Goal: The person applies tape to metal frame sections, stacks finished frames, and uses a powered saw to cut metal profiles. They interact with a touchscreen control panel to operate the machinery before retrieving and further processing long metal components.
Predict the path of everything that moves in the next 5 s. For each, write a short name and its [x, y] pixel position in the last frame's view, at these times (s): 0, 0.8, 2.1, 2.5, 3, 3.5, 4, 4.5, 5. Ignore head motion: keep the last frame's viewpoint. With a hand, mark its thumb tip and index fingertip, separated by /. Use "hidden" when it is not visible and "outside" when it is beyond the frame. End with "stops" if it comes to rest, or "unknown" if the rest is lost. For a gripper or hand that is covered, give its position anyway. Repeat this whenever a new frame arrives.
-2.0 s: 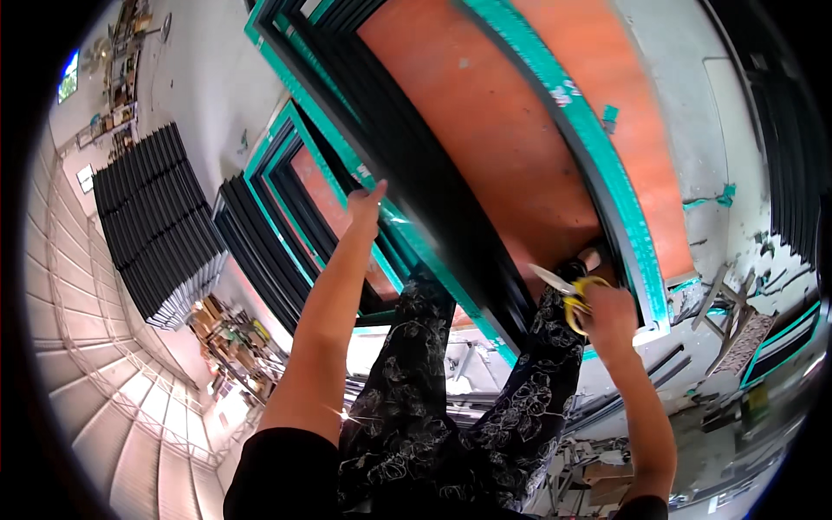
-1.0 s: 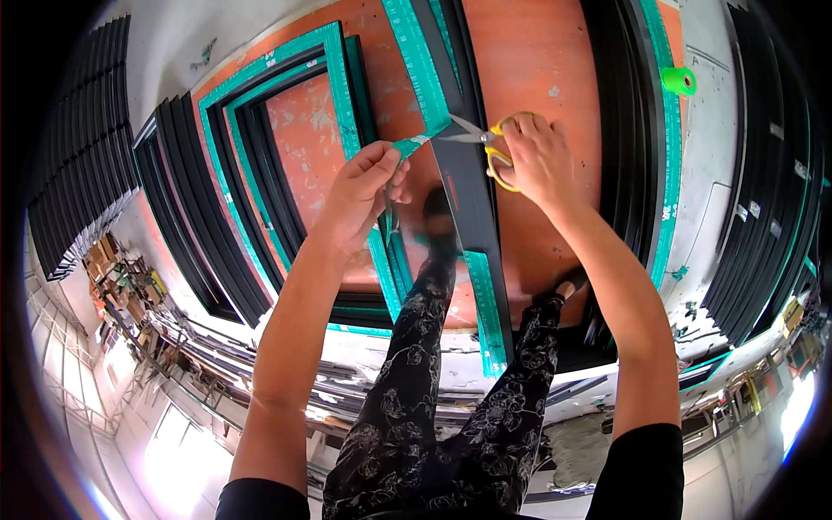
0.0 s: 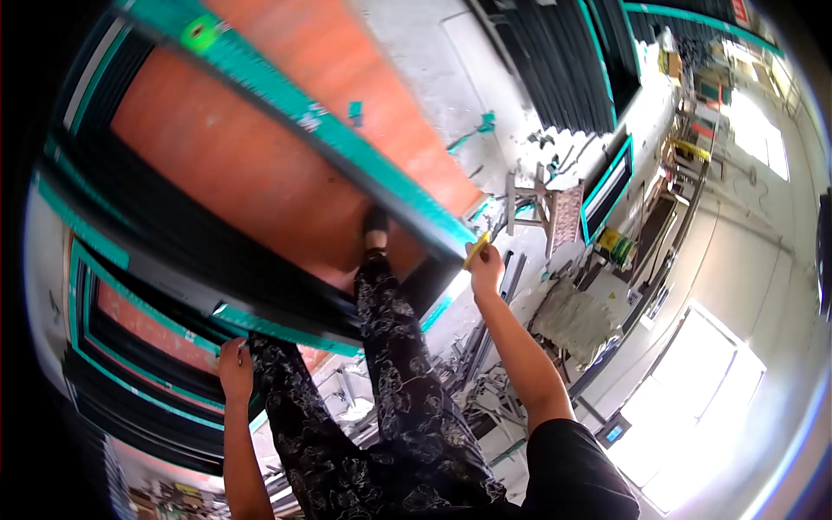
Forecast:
yellow-handled scissors: [478, 247] [491, 218] hidden hidden hidden hidden hidden hidden hidden
green roll of wrapping tape: [199, 34] [199, 34] [310, 119] [317, 128] [348, 117] [260, 274] [235, 391] [237, 409] [247, 395]
black metal frame with teal film: [169, 279] [169, 279] [169, 279] [162, 274] [236, 303] [248, 316] stops
left hand: [244, 351]/[243, 342] [315, 336]/[317, 334] [169, 313]/[176, 308] [176, 265]/[165, 290] [259, 287]/[258, 316] [268, 331]/[264, 325] [255, 402]/[246, 379] [245, 405]/[264, 393] [263, 397]/[260, 397]
right hand: [468, 245]/[473, 244] [488, 220]/[491, 211] [301, 120]/[328, 83] [319, 151]/[346, 110] [346, 122]/[351, 85] [265, 264]/[273, 250] [231, 349]/[246, 356] [235, 400]/[242, 382] [256, 388]/[257, 370]

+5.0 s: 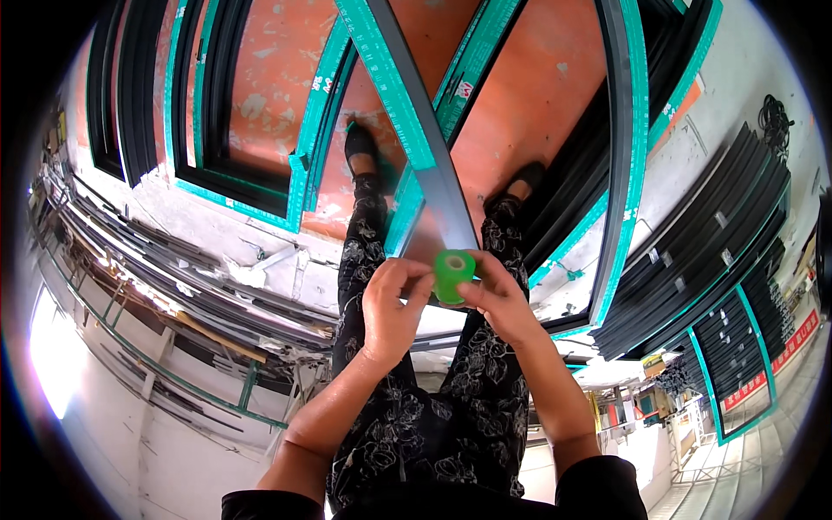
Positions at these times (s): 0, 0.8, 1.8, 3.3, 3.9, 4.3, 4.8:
green roll of wrapping tape: [454, 276] [484, 326] hidden hidden [472, 293] [470, 223] [419, 297]
left hand: [428, 280]/[423, 274] [462, 366]/[462, 361] [437, 231]/[450, 228] [424, 226]/[435, 225] [470, 281]/[472, 292] [417, 260]/[427, 266] [425, 278]/[425, 282]
right hand: [465, 280]/[455, 259] [495, 312]/[481, 303] [455, 234]/[451, 240] [433, 229]/[436, 232] [467, 306]/[468, 278] [468, 235]/[472, 218] [488, 250]/[496, 235]

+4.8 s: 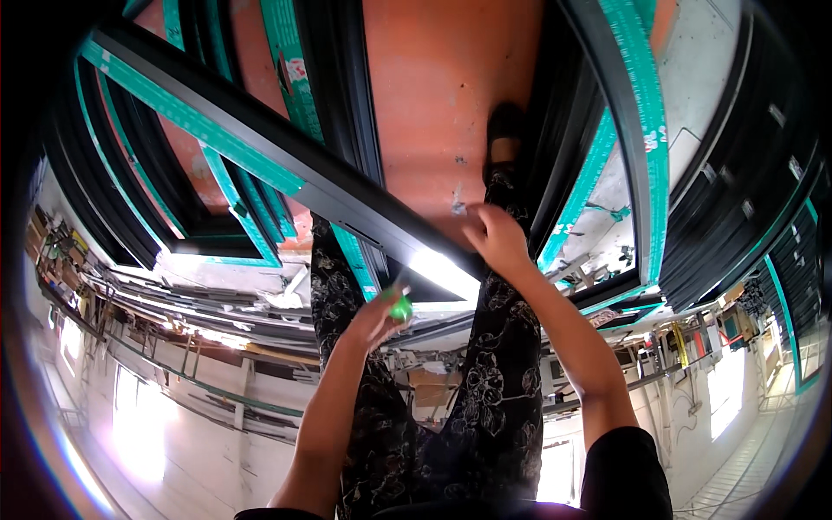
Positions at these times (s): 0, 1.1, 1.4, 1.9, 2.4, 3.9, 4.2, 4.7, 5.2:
green roll of wrapping tape: [399, 309] [540, 247] [619, 257] [539, 295] [563, 414] outside outside outside [652, 26]
left hand: [396, 288]/[407, 287] [461, 229]/[453, 225] [377, 198]/[371, 201] [494, 242]/[492, 223] [543, 428]/[556, 432] [548, 4]/outside outside outside [654, 57]/[651, 30]
right hand: [463, 231]/[470, 207] [510, 262]/[529, 227] [596, 253]/[608, 234] [575, 264]/[542, 253] [610, 364]/[579, 341] [536, 10]/outside outside [500, 24]/[483, 10] [521, 6]/[517, 9]

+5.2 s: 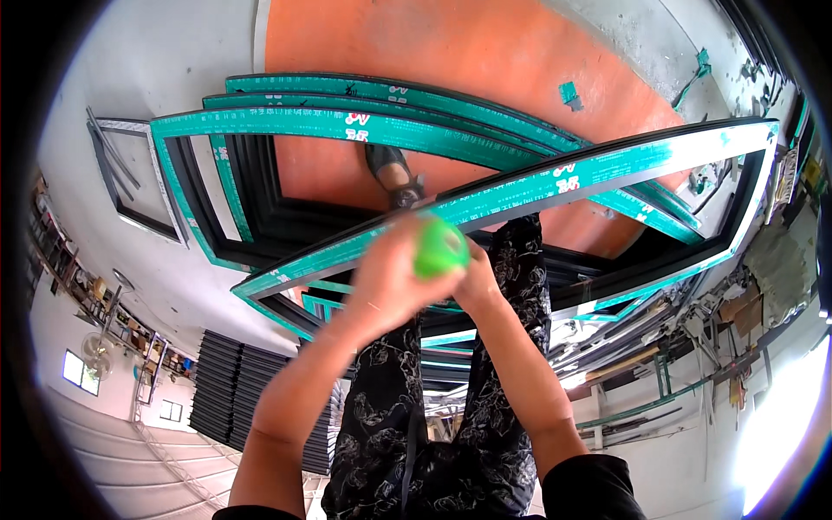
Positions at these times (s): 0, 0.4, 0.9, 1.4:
green roll of wrapping tape: [439, 248] [456, 264] [391, 170] [451, 260]
left hand: [458, 272]/[444, 232] [457, 281]/[454, 243] [400, 186]/[394, 157] [442, 280]/[449, 242]
right hand: [440, 247]/[443, 243] [473, 254]/[440, 254] [416, 155]/[399, 158] [464, 257]/[433, 257]

